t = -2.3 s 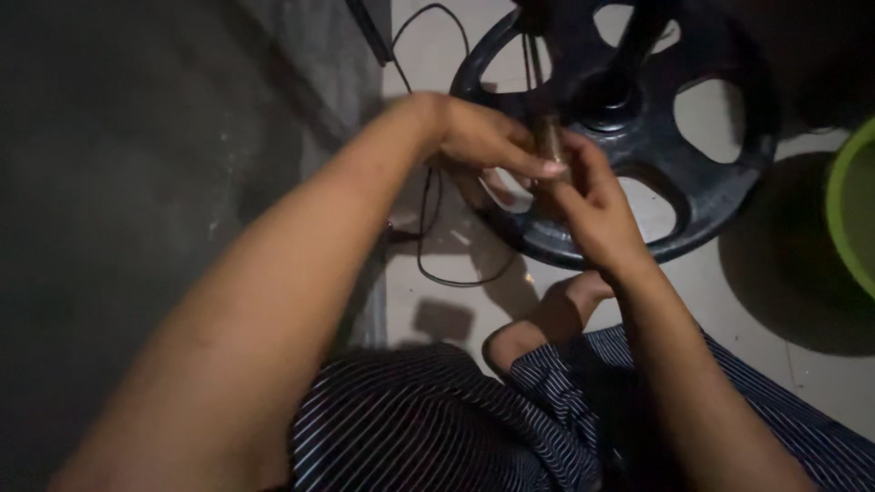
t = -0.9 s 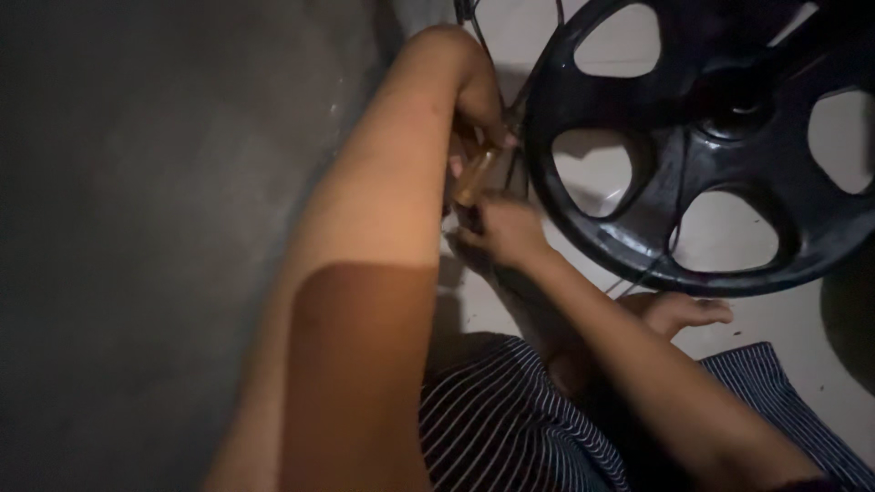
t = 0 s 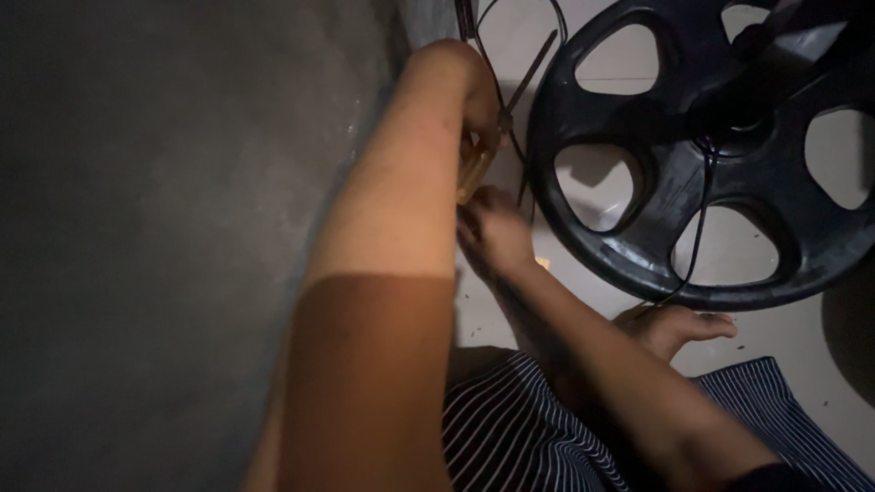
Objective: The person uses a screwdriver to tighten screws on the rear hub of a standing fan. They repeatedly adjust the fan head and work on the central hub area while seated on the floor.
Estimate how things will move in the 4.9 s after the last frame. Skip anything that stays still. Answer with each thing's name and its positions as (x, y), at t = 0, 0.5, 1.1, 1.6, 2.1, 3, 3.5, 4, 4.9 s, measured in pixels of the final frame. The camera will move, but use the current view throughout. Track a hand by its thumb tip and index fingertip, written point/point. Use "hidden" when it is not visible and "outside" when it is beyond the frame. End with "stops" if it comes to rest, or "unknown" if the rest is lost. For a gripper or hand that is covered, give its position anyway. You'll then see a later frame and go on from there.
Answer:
yellow-handled screwdriver: (498, 130) (507, 128) (512, 130) (515, 136) (514, 169) (569, 226) outside hidden outside
left hand: (496, 152)/(489, 148) (502, 153)/(495, 153) (507, 158)/(502, 154) (509, 164)/(499, 161) (516, 190)/(503, 185) (567, 254)/(549, 242) outside unknown
right hand: (460, 225)/(464, 206) (473, 212)/(479, 196) (603, 217)/(597, 217) (604, 218)/(597, 215) (632, 240)/(640, 229) (614, 298)/(624, 291) (672, 292)/(683, 283) (838, 261)/(866, 250) unknown

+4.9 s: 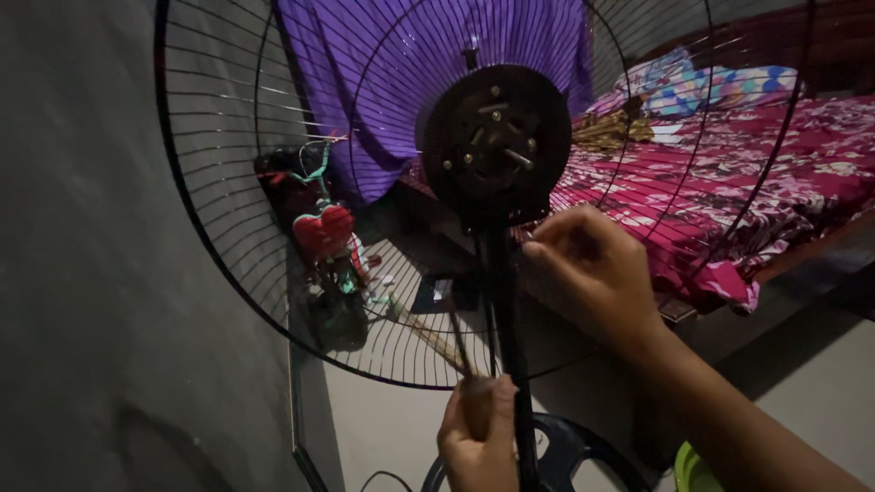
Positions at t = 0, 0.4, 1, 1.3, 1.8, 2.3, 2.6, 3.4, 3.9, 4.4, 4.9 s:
yellow-handled screwdriver: (473, 387) (481, 404) (466, 372) (458, 370) (465, 371) (464, 366) (464, 367) (459, 369) (457, 361) (457, 364) (548, 333)
black standing fan: (492, 212) (492, 212) (488, 197) (493, 201) (498, 195) (498, 194) (500, 198) (499, 199) stops
small metal screw: (520, 239) (521, 241) (518, 217) (514, 217) (512, 209) (504, 211) (502, 210) hidden hidden (502, 208) (502, 208)
left hand: (500, 378)/(502, 388) (504, 391)/(498, 394) (485, 355)/(497, 357) (484, 354)/(497, 358) (485, 354)/(500, 354) (487, 353)/(496, 350) (486, 349)/(500, 354) (482, 347)/(498, 355) (480, 348)/(493, 345) (469, 345)/(494, 350) (462, 343)/(494, 334)
right hand: (530, 251)/(543, 239) (525, 255)/(536, 241) (525, 228)/(535, 218) (524, 221)/(530, 210) (516, 213)/(531, 198) (510, 214)/(529, 205) (505, 212)/(529, 200) (506, 210)/(502, 193) (490, 210)/(531, 189) (492, 467)/(488, 370) (582, 392)/(583, 336)

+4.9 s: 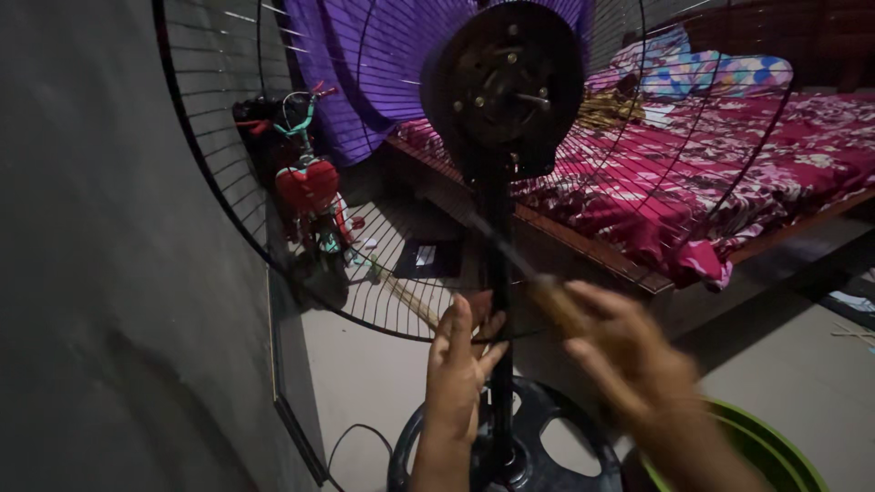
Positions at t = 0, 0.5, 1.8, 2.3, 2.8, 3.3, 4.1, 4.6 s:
yellow-handled screwdriver: (547, 294) (628, 217) (611, 210) (603, 213) (602, 209) (598, 211) (584, 200) (583, 185)
right hand: (579, 352)/(582, 298) (653, 266)/(654, 209) (631, 260)/(629, 201) (619, 262)/(617, 206) (625, 269)/(617, 209) (620, 267)/(614, 210) (626, 265)/(611, 209) (616, 251)/(630, 193)

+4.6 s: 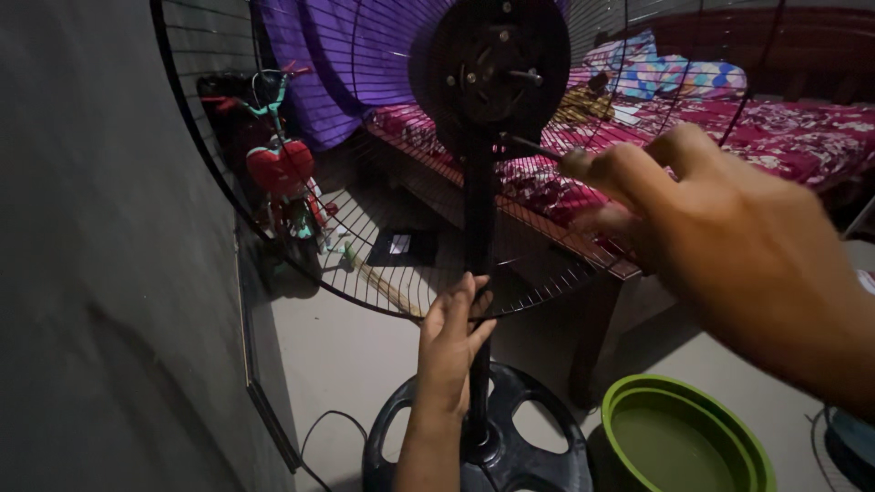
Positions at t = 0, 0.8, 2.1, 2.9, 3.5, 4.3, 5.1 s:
yellow-handled screwdriver: (577, 165) (572, 168) (573, 166) (586, 147) (579, 153) (573, 148) (571, 136)
right hand: (607, 229)/(621, 174) (615, 217)/(632, 172) (600, 216)/(621, 170) (632, 199)/(622, 141) (621, 197)/(642, 156) (599, 191)/(611, 149) (592, 155)/(630, 109)

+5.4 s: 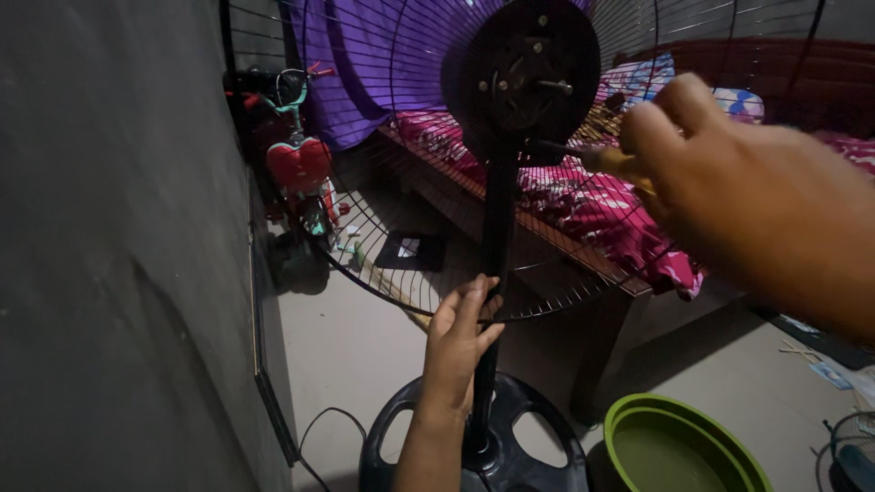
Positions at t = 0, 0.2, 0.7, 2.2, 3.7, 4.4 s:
left hand: (476, 284)/(490, 279) (477, 284)/(490, 279) (476, 284)/(490, 279) (481, 285)/(492, 279) (495, 291)/(501, 285) (471, 289)/(450, 263)
right hand: (626, 194)/(655, 139) (654, 187)/(663, 134) (654, 193)/(653, 154) (633, 194)/(623, 141) (623, 187)/(662, 149) (654, 208)/(627, 153)

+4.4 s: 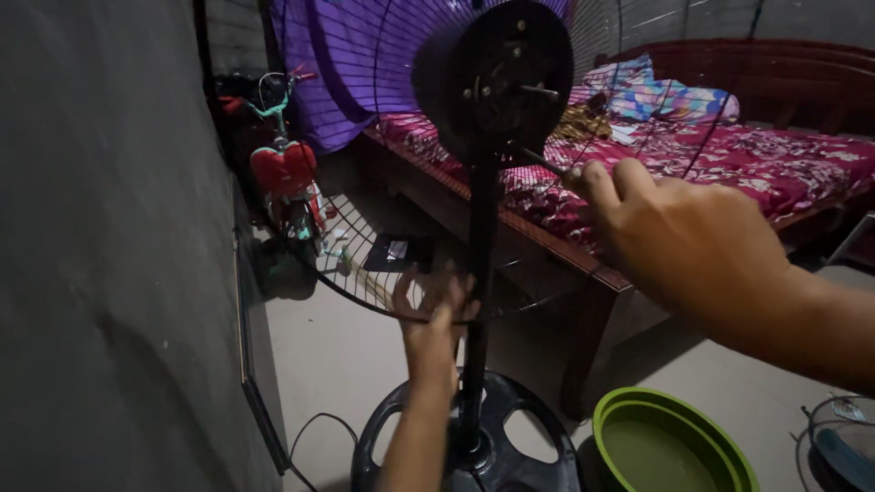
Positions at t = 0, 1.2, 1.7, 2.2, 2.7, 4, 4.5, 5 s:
yellow-handled screwdriver: (576, 180) (585, 197) (624, 280) (622, 396) (592, 410) (581, 459) (564, 475) (547, 478)
black standing fan: (488, 148) (478, 160) (464, 166) (449, 167) (431, 157) (482, 341) (482, 341) (482, 382)
left hand: (454, 296)/(433, 270) (460, 301)/(449, 268) (445, 306)/(444, 274) (451, 308)/(445, 279) (459, 299)/(443, 278) (389, 434)/(383, 429) (354, 435)/(342, 429) (481, 416)/(438, 400)
right hand: (627, 212)/(601, 160) (601, 189)/(597, 232) (657, 287)/(628, 305) (630, 397)/(618, 385) (610, 420)/(594, 412) (600, 476)/(589, 470) (575, 490)/(569, 478) outside/(553, 484)

